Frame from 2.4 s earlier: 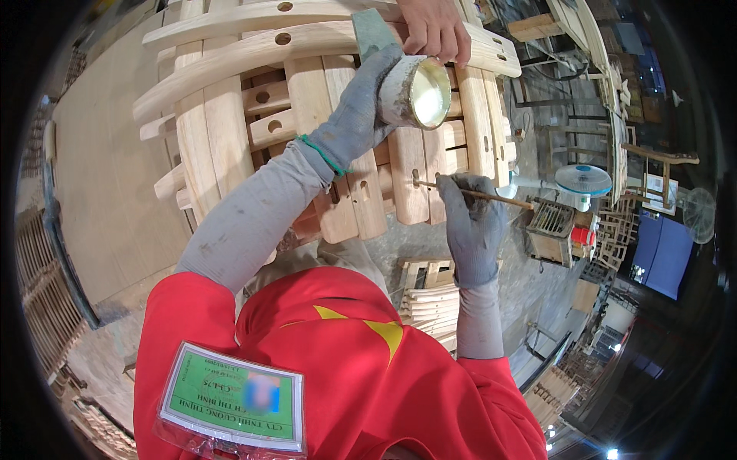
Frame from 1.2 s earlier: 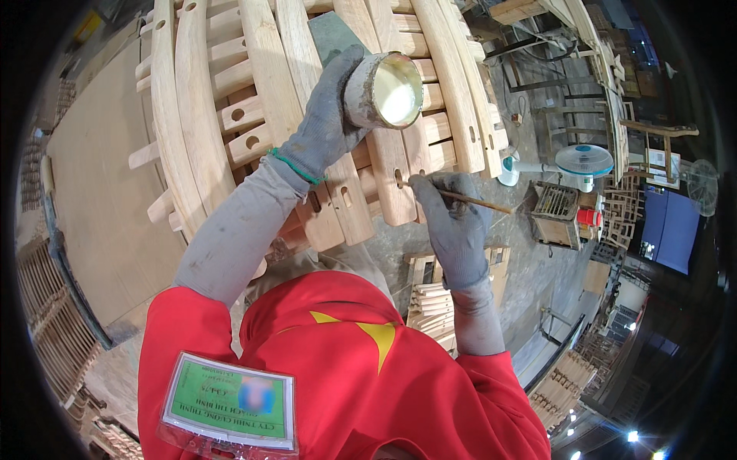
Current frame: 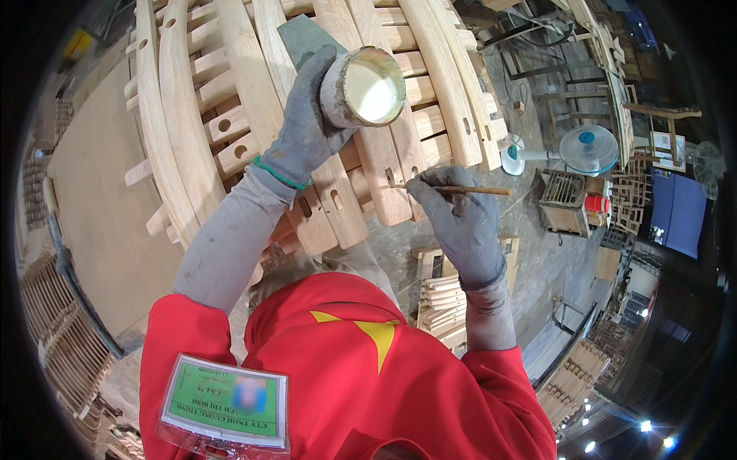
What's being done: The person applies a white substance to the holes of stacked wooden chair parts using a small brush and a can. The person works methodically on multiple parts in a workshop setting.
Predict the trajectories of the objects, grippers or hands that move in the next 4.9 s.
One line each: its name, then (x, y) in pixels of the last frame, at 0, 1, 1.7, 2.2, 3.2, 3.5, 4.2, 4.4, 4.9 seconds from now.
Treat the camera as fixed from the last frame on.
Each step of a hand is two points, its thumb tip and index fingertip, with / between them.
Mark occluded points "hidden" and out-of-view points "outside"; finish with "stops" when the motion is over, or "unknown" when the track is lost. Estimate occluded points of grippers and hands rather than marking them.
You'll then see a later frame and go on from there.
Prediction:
can of white glue: (364, 87) (341, 102) (366, 122) (379, 128) (348, 84) (354, 85) (320, 51) (280, 36) (178, 46)
thin wooden brush: (451, 189) (491, 220) (472, 215) (467, 226) (449, 233) (474, 218) (471, 184) (400, 122) (401, 58)
gray-green sandpaper sheet: (304, 39) (301, 41) (302, 62) (303, 68) (276, 39) (287, 39) (248, 24) (206, 29) (113, 80)
curved wooden chair part: (373, 136) (373, 136) (373, 136) (373, 136) (373, 136) (373, 136) (373, 136) (346, 53) (365, 26)
curved wooden chair part: (404, 132) (404, 132) (404, 132) (404, 132) (404, 132) (404, 132) (404, 132) (374, 39) (388, 11)
left hand: (317, 58)/(343, 52) (335, 80)/(338, 61) (343, 101)/(339, 74) (326, 83)/(364, 74) (293, 58)/(328, 49) (308, 54)/(341, 46) (263, 34)/(296, 20) (221, 33)/(255, 11) (127, 70)/(154, 34)
right hand: (417, 188)/(422, 183) (465, 213)/(471, 201) (428, 201)/(446, 182) (451, 233)/(467, 215) (430, 230)/(439, 222) (461, 207)/(469, 204) (449, 175)/(446, 150) (374, 136)/(381, 99) (371, 80)/(388, 43)

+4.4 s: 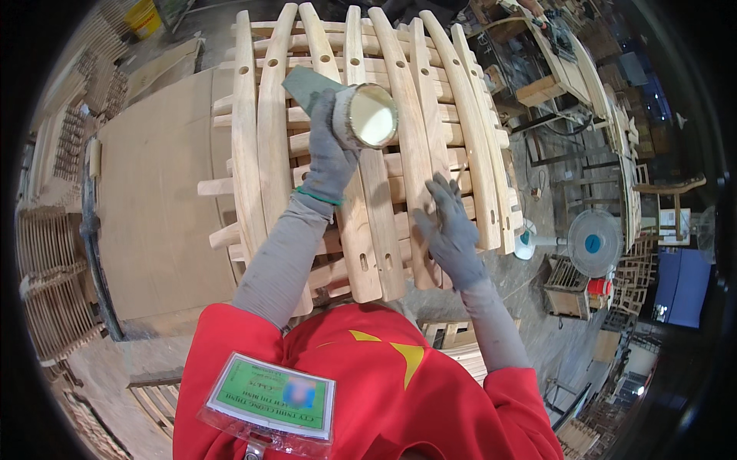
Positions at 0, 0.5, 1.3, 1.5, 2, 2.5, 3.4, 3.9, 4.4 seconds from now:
can of white glue: (365, 116) (278, 91) (326, 84) (328, 87) (311, 81) (317, 84) (287, 83) (277, 79) (280, 79)
thin wooden brush: (443, 207) (448, 151) (448, 70) (411, 54) (383, 107) (399, 97) (349, 19) (343, 19) (378, 15)
gray-green sandpaper sheet: (306, 87) (212, 94) (271, 62) (275, 62) (252, 74) (257, 70) (227, 90) (217, 99) (221, 95)
curved wooden chair part: (412, 144) (425, 119) (436, 120) stops
curved wooden chair part: (434, 136) (445, 109) stops
left hand: (320, 97)/(348, 85) (230, 92)/(257, 69) (285, 66)/(321, 55) (289, 69)/(319, 61) (270, 74)/(293, 61) (272, 74)/(306, 59) (243, 88)/(272, 64) (234, 91)/(259, 66) (238, 88)/(259, 67)
right hand: (422, 215)/(432, 186) (422, 166)/(440, 136) (425, 71)/(428, 59) (383, 61)/(386, 51) (380, 118)/(385, 100) (396, 98)/(399, 88) (330, 28)/(337, 33) (320, 32)/(333, 34) (350, 24)/(353, 24)

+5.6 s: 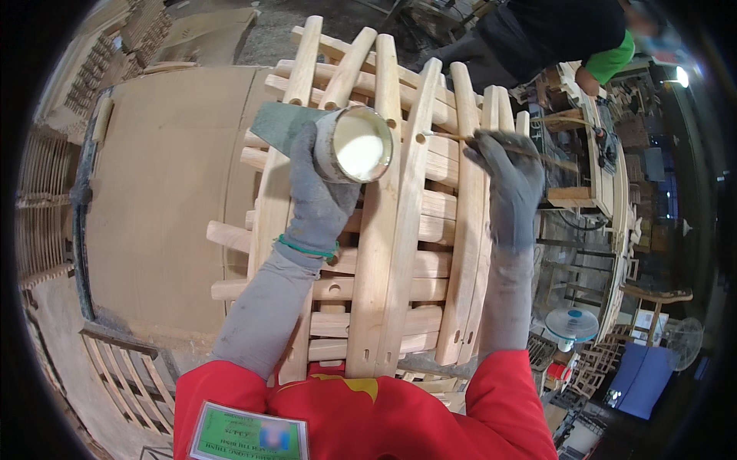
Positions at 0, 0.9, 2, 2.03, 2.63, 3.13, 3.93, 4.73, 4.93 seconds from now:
can of white glue: (355, 145) (359, 146) (386, 165) (388, 168) (444, 245) (438, 236) (440, 242) stops
thin wooden brush: (502, 147) (469, 115) (471, 282) (475, 286) (478, 344) (460, 385) (444, 379) (431, 388) (420, 396)
gray-green sandpaper sheet: (280, 124) (286, 121) (310, 126) (311, 127) (394, 182) hidden hidden hidden hidden
left hand: (303, 130)/(338, 112) (312, 129)/(343, 112) (335, 141)/(370, 123) (338, 140)/(374, 124) (436, 242)/(435, 192) (425, 201)/(446, 199) (433, 200)/(455, 203) stops
right hand: (490, 143)/(488, 136) (443, 117)/(447, 119) (447, 282)/(469, 272) (455, 288)/(481, 277) (470, 337)/(486, 333) (447, 380)/(453, 371) (418, 373)/(427, 366) (403, 380)/(415, 379) (401, 386)/(412, 381)

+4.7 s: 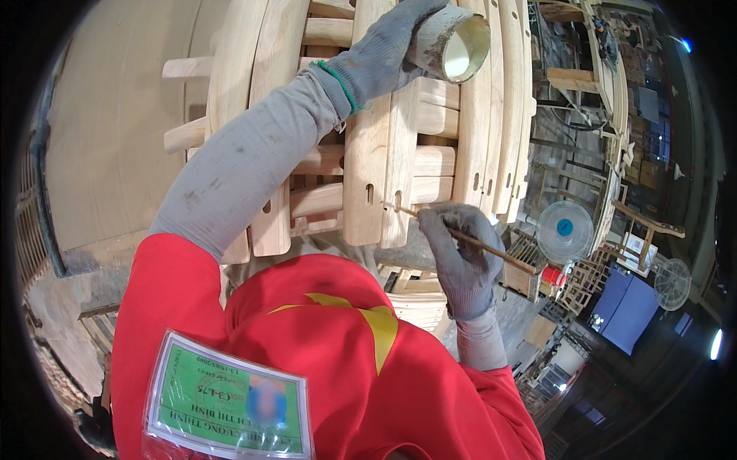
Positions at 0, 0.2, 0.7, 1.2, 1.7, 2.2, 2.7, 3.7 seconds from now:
can of white glue: (450, 45) (451, 46) (451, 49) (472, 58) (467, 46) (461, 43) (441, 21) (446, 22)
thin wooden brush: (463, 237) (448, 253) (455, 254) (551, 159) (514, 170) (514, 148) (466, 174) (439, 214)
left hand: outside/(459, 5) outside/(459, 7) outside/(459, 9) (450, 20)/(469, 15) outside/(462, 6) outside outside outside
right hand: (423, 228)/(439, 224) (419, 242)/(435, 229) (445, 261)/(443, 256) (523, 127)/(539, 122) (499, 161)/(521, 156) (527, 166)/(539, 155) (439, 180)/(442, 168) (389, 218)/(403, 204)

